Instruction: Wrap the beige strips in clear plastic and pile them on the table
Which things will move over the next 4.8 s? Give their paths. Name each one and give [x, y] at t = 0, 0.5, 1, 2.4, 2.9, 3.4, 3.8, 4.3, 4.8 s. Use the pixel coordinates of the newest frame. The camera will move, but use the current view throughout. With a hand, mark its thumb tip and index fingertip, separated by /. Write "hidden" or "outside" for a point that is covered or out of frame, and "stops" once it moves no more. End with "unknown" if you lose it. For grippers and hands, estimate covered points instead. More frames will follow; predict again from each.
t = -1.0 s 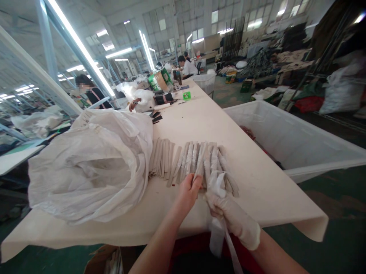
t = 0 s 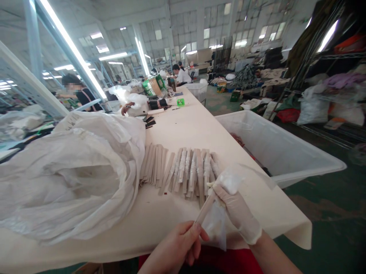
clear plastic wrappers: [220, 209] [214, 216] [219, 221] [215, 218] [218, 228] [206, 221] [205, 222] [210, 211] [229, 202]
beige strip: [205, 211] [211, 189] [211, 196] hidden hidden hidden hidden hidden hidden
left hand: [201, 222]/[207, 241] [193, 210]/[192, 218] [196, 217]/[191, 226] [213, 209]/[211, 211] [193, 199]/[198, 202] [196, 195]/[198, 196] [199, 191]/[201, 194] [183, 174]/[187, 168] [170, 172]/[167, 170]
right hand: [212, 187]/[211, 187] [199, 201]/[199, 200] [215, 190]/[208, 194] [219, 185]/[214, 181] [213, 201]/[206, 216] unknown

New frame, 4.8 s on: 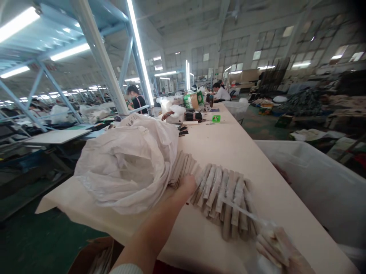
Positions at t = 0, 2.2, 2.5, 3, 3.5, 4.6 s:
clear plastic wrappers: [269, 240] [258, 247] [273, 241] [274, 236] hidden [263, 252]
beige strip: [195, 177] [248, 222] [248, 225] [245, 224] [241, 218] [235, 186]
left hand: [197, 182]/[193, 179] [223, 236]/[218, 247] [223, 239]/[217, 250] [224, 245]/[221, 257] [224, 236]/[223, 232] [228, 193]/[228, 200]
right hand: [271, 230]/[275, 244] [243, 223]/[236, 218] [271, 211]/[263, 206] [272, 208]/[265, 208] unknown

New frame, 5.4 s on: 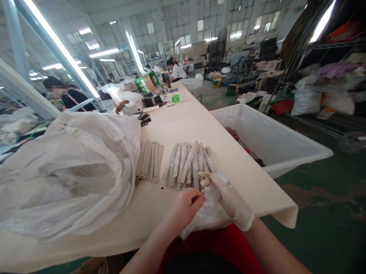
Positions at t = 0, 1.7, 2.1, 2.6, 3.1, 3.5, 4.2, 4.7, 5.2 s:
clear plastic wrappers: [208, 204] [219, 189] [208, 201] [210, 216] [213, 226] [211, 236] [217, 223] [214, 194] [205, 213]
beige strip: hidden [163, 164] [190, 185] [179, 197] [174, 204] [194, 206] [209, 204] [198, 186] [205, 177]
beige strip: hidden [164, 159] [174, 175] [169, 185] [165, 192] [185, 194] [192, 199] [185, 180] [190, 174]
beige strip: hidden [163, 158] [172, 172] [167, 181] [163, 190] [183, 191] [190, 198] [183, 178] [189, 173]
left hand: [203, 198]/[204, 205] [165, 168]/[168, 171] [170, 198]/[169, 199] [156, 211]/[156, 212] [150, 219]/[150, 221] [174, 220]/[175, 224] [189, 226]/[189, 225] [185, 199]/[180, 207] [184, 193]/[182, 201]
right hand: [210, 175]/[204, 173] [219, 169]/[215, 173] [211, 160]/[209, 168] [202, 177]/[202, 192] [199, 185]/[201, 202] [190, 209]/[194, 225] [200, 208]/[199, 196] [213, 168]/[206, 168] [210, 170]/[203, 172]

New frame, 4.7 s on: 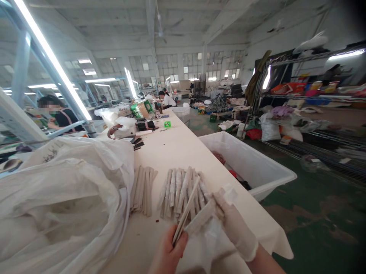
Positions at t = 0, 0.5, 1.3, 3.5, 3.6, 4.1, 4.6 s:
clear plastic wrappers: [216, 225] [211, 247] [211, 225] [209, 218] [217, 217] [213, 219] [212, 214]
beige strip: [201, 217] [206, 207] hidden hidden hidden hidden hidden
beige strip: [187, 210] [191, 204] [217, 199] [204, 196] [201, 203] [207, 202] hidden
beige strip: [185, 209] [190, 203] [217, 197] [189, 195] [186, 200] [201, 203] [198, 181]
left hand: [188, 233]/[184, 242] [186, 226]/[185, 236] [207, 215]/[202, 219] [191, 215]/[188, 225] [190, 219]/[187, 228] [194, 220]/[191, 230] [194, 197]/[194, 204]
right hand: [213, 197]/[206, 197] [210, 199]/[204, 201] [215, 194]/[209, 189] [202, 201]/[200, 200] [211, 192]/[207, 194] [209, 194]/[204, 196] [216, 195]/[214, 188]

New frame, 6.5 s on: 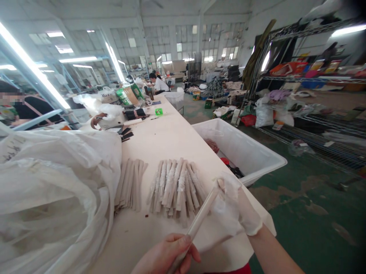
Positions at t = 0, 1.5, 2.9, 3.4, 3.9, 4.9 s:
clear plastic wrappers: [226, 207] [200, 222] [202, 212] [201, 205] [201, 207] [202, 209]
beige strip: [201, 217] [199, 194] hidden hidden hidden hidden
left hand: [189, 236]/[198, 263] [181, 218]/[183, 210] [194, 212]/[194, 217] [199, 208]/[196, 204] [195, 226]/[194, 224] [193, 203]/[196, 207]
right hand: [218, 182]/[222, 187] [188, 215]/[189, 212] [206, 187]/[200, 183] [205, 185]/[198, 182] [211, 185]/[208, 179] [209, 188]/[199, 189]

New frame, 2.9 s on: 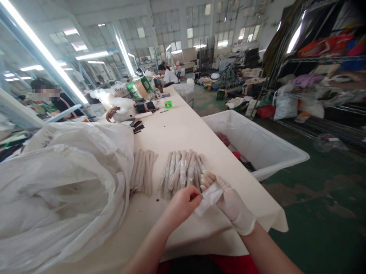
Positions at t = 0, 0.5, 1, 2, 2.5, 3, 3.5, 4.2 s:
clear plastic wrappers: [209, 198] [208, 191] [208, 194] [209, 195] [212, 218] [209, 210] [207, 203] [220, 196]
beige strip: hidden hidden hidden hidden hidden hidden [152, 179] [191, 200]
small bunch of beige strips: hidden hidden hidden hidden hidden hidden [151, 183] [168, 198]
left hand: [201, 197]/[201, 202] [206, 194]/[203, 191] [201, 210]/[201, 208] [201, 189]/[203, 194] [172, 175]/[170, 171] unknown
right hand: [214, 176]/[208, 172] [213, 174]/[206, 171] [219, 174]/[216, 169] [217, 177]/[207, 178] [207, 187]/[207, 189] unknown

